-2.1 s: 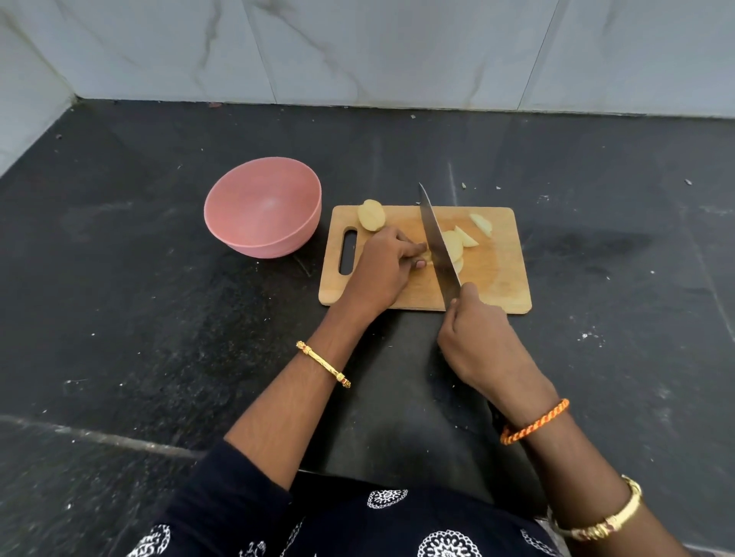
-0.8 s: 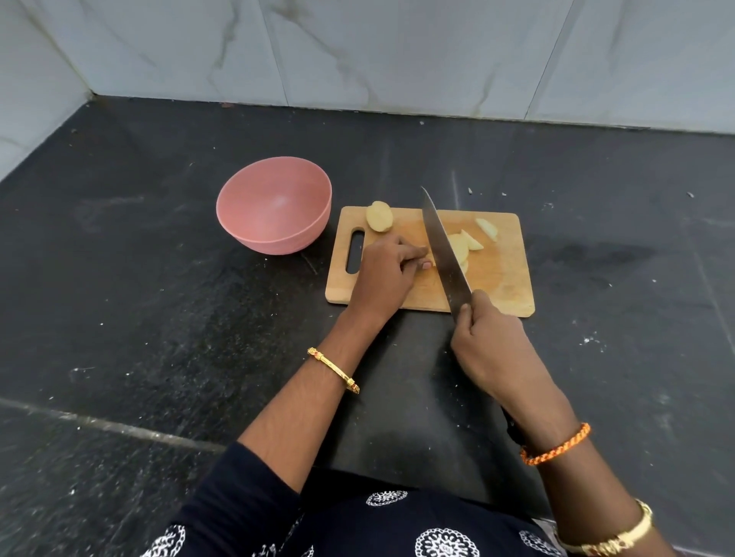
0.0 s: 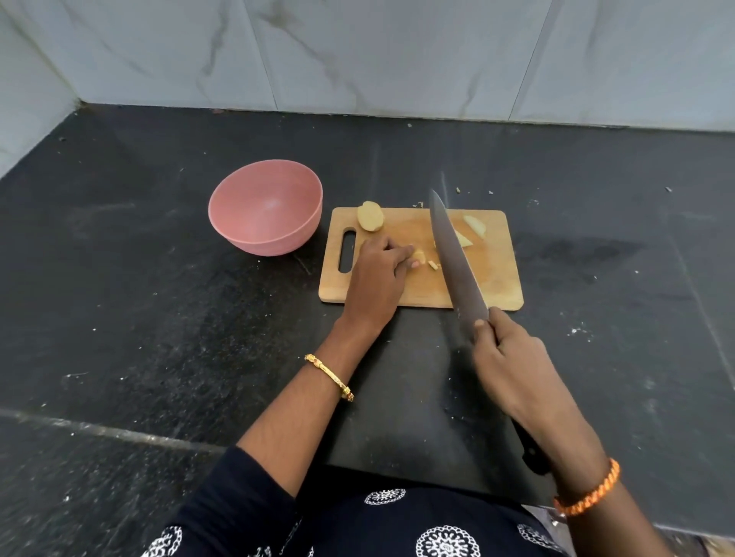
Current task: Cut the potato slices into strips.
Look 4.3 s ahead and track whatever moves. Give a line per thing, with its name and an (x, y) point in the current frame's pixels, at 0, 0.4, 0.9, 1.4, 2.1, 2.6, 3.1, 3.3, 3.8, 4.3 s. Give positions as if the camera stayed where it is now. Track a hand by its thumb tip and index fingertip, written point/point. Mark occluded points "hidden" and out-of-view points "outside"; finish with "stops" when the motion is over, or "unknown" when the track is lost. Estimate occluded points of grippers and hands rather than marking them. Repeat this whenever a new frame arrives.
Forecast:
chef's knife with black handle: (462, 281) (440, 273) (435, 282) (437, 279) (426, 273) (449, 296) (427, 283) (424, 280) (432, 304) (470, 263)
bunch of potato strips: (418, 257) (415, 256) (413, 256) (411, 258) (408, 259) (409, 258) (404, 258) (402, 258) (406, 259) (416, 264)
left hand: (414, 255)/(412, 239) (414, 257)/(409, 242) (410, 252)/(410, 238) (407, 259)/(405, 244) (406, 257)/(405, 246) (409, 258)/(403, 244) (401, 257)/(397, 244) (401, 257)/(398, 246) (398, 256)/(398, 243) (414, 235)/(421, 216)
right hand: (480, 316)/(477, 346) (454, 303)/(449, 322) (441, 314)/(445, 323) (454, 314)/(451, 337) (436, 318)/(435, 317) (467, 329)/(465, 353) (437, 316)/(439, 332) (435, 313)/(438, 325) (448, 338)/(449, 351) (485, 298)/(487, 330)

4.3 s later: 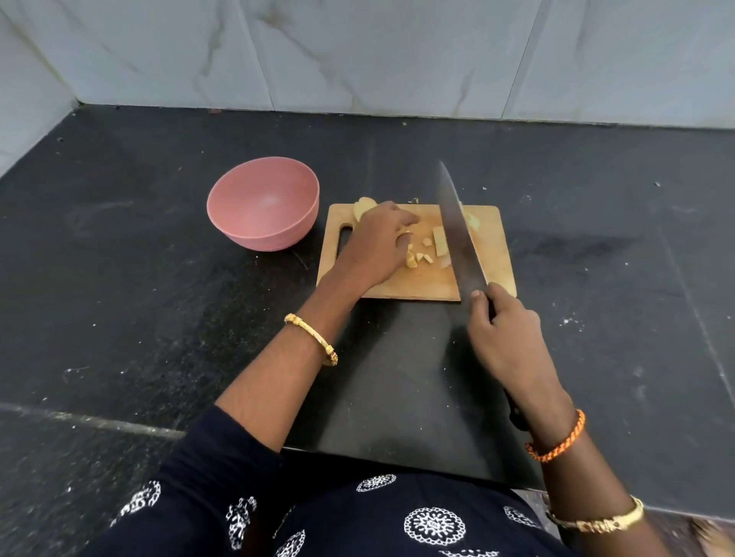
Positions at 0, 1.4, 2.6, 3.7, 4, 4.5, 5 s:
chef's knife with black handle: (464, 255) (490, 246) (493, 248) (501, 251) (497, 254) (513, 250) (508, 249)
left hand: (409, 229)/(416, 211) (437, 250)/(463, 234) (439, 253)/(455, 250) (442, 228)/(444, 232) (448, 232)/(447, 234) (470, 228)/(481, 216) (462, 241)/(472, 221)
right hand: (478, 289)/(481, 320) (498, 282)/(492, 312) (501, 282)/(494, 311) (505, 284)/(503, 316) (505, 289)/(501, 321) (514, 286)/(510, 317) (512, 287)/(507, 319)

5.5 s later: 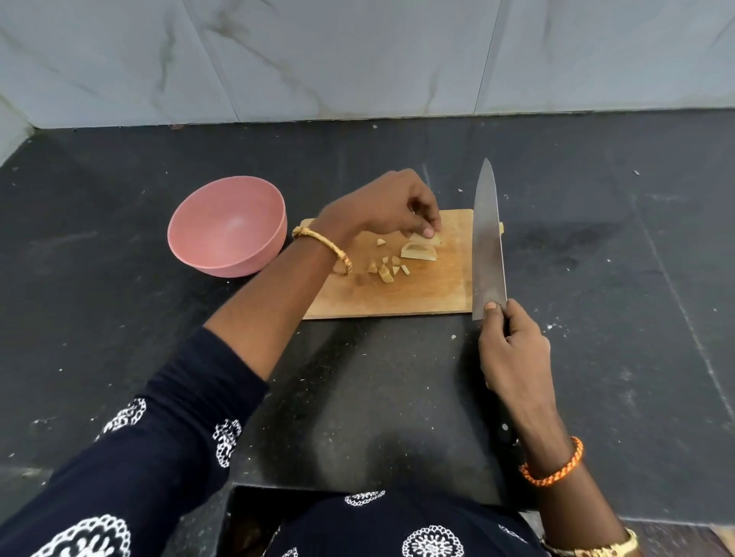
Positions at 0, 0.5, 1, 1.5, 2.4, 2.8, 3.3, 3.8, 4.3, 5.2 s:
chef's knife with black handle: (488, 262) (487, 262) (451, 271) (443, 265) (462, 304) (441, 270) (442, 291) (453, 285) (435, 275) (448, 296)
left hand: (431, 233)/(440, 227) (429, 246)/(433, 236) (420, 252)/(421, 234) (421, 248)/(419, 232) (413, 245)/(413, 231) (414, 247)/(412, 232) (414, 246)/(412, 233) (413, 250)/(411, 235) (416, 250)/(409, 240) (408, 248)/(410, 238)
right hand: (492, 300)/(486, 330) (491, 301)/(492, 334) (463, 306)/(460, 336) (449, 302)/(448, 322) (478, 340)/(477, 371) (450, 302)/(450, 325) (451, 323)/(453, 341) (470, 318)/(464, 344) (445, 308)/(445, 326) (464, 330)/(459, 351)

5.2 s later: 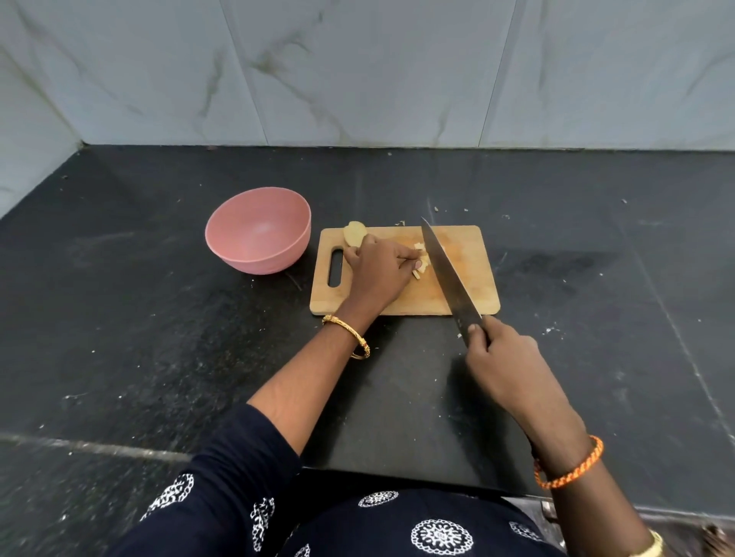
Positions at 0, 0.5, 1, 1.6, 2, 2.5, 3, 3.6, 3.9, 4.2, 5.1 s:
chef's knife with black handle: (456, 293) (447, 282) (442, 274) (452, 306) (445, 283) (442, 277) (439, 275) (454, 292) (451, 279) (449, 275) (445, 253)
left hand: (420, 254)/(420, 246) (421, 252)/(419, 248) (425, 249)/(421, 247) (419, 247)/(415, 243) (419, 253)/(414, 245) (418, 256)/(411, 247) (418, 256)/(415, 247) (410, 253)/(413, 247) (421, 256)/(416, 244) (412, 241)/(412, 217) (421, 231)/(430, 238)
right hand: (470, 323)/(465, 343) (458, 313)/(455, 328) (454, 302)/(455, 319) (471, 340)/(472, 364) (456, 312)/(454, 332) (458, 305)/(456, 324) (452, 300)/(450, 315) (475, 325)/(472, 348) (469, 305)/(467, 325) (463, 300)/(462, 324) (452, 279)/(451, 303)

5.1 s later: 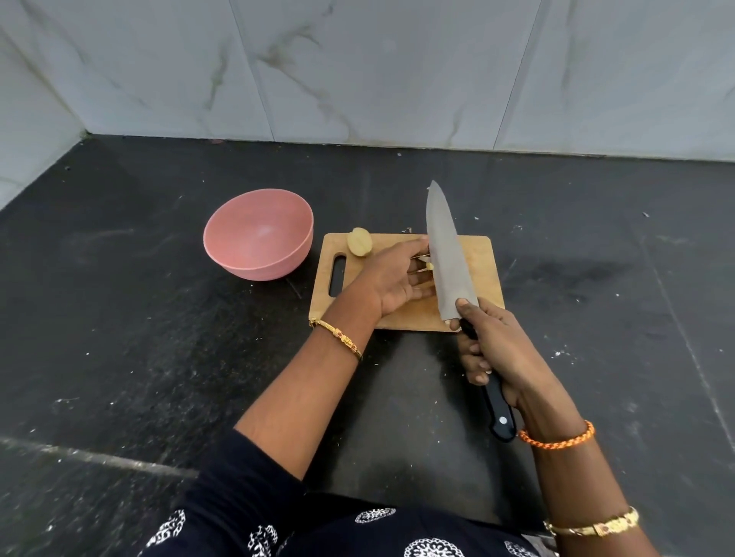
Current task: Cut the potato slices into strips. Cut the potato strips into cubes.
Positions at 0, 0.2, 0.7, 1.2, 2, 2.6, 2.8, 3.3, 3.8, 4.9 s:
chef's knife with black handle: (452, 270) (451, 266) (489, 277) (463, 298) (458, 290) (458, 282) (457, 283) (412, 292) (445, 290) (490, 275)
potato half: (359, 241) (359, 241) (359, 241) (359, 241) (359, 241) (359, 241) (359, 241) (359, 241) (369, 228) (433, 270)
bunch of cut potato pieces: (426, 264) (426, 264) (426, 264) (426, 264) (378, 288) (384, 299) (378, 290) (368, 273) stops
left hand: (428, 243)/(438, 250) (436, 247)/(443, 249) (418, 239)/(428, 236) (361, 264)/(361, 243) (366, 262)/(357, 241) (433, 329)/(381, 239) (421, 315)/(372, 232) (403, 280)/(358, 223) (370, 236)/(373, 219) (439, 284)/(435, 278)
right hand: (459, 298)/(456, 323) (455, 294)/(452, 319) (498, 311)/(494, 334) (470, 332)/(477, 348) (465, 322)/(474, 339) (467, 316)/(470, 342) (464, 313)/(468, 337) (425, 322)/(428, 341) (454, 318)/(456, 341) (496, 307)/(491, 332)

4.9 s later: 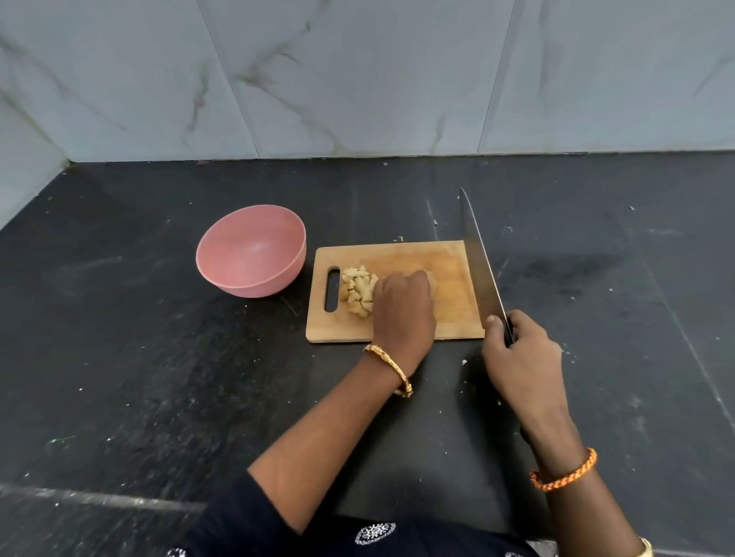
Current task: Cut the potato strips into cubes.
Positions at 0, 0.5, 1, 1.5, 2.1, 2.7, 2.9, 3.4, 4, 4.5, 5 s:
chef's knife with black handle: (485, 280) (464, 290) (453, 270) (463, 313) (454, 273) (459, 317) (471, 289) (453, 277) (453, 308) (459, 288) (455, 280)
left hand: (435, 292)/(431, 287) (445, 303)/(427, 264) (443, 297)/(428, 261) (441, 295)/(427, 261) (442, 297)/(426, 262) (434, 291)/(424, 261) (439, 296)/(424, 264) (439, 296)/(425, 263) (431, 291)/(422, 262) (438, 297)/(424, 264) (441, 297)/(425, 266)
right hand: (493, 312)/(490, 338) (483, 313)/(475, 344) (470, 285)/(462, 309) (481, 335)/(481, 364) (470, 290)/(464, 317) (476, 343)/(472, 368) (489, 314)/(486, 348) (469, 295)/(464, 322) (466, 331)/(466, 354) (475, 306)/(468, 335) (467, 296)/(465, 318)

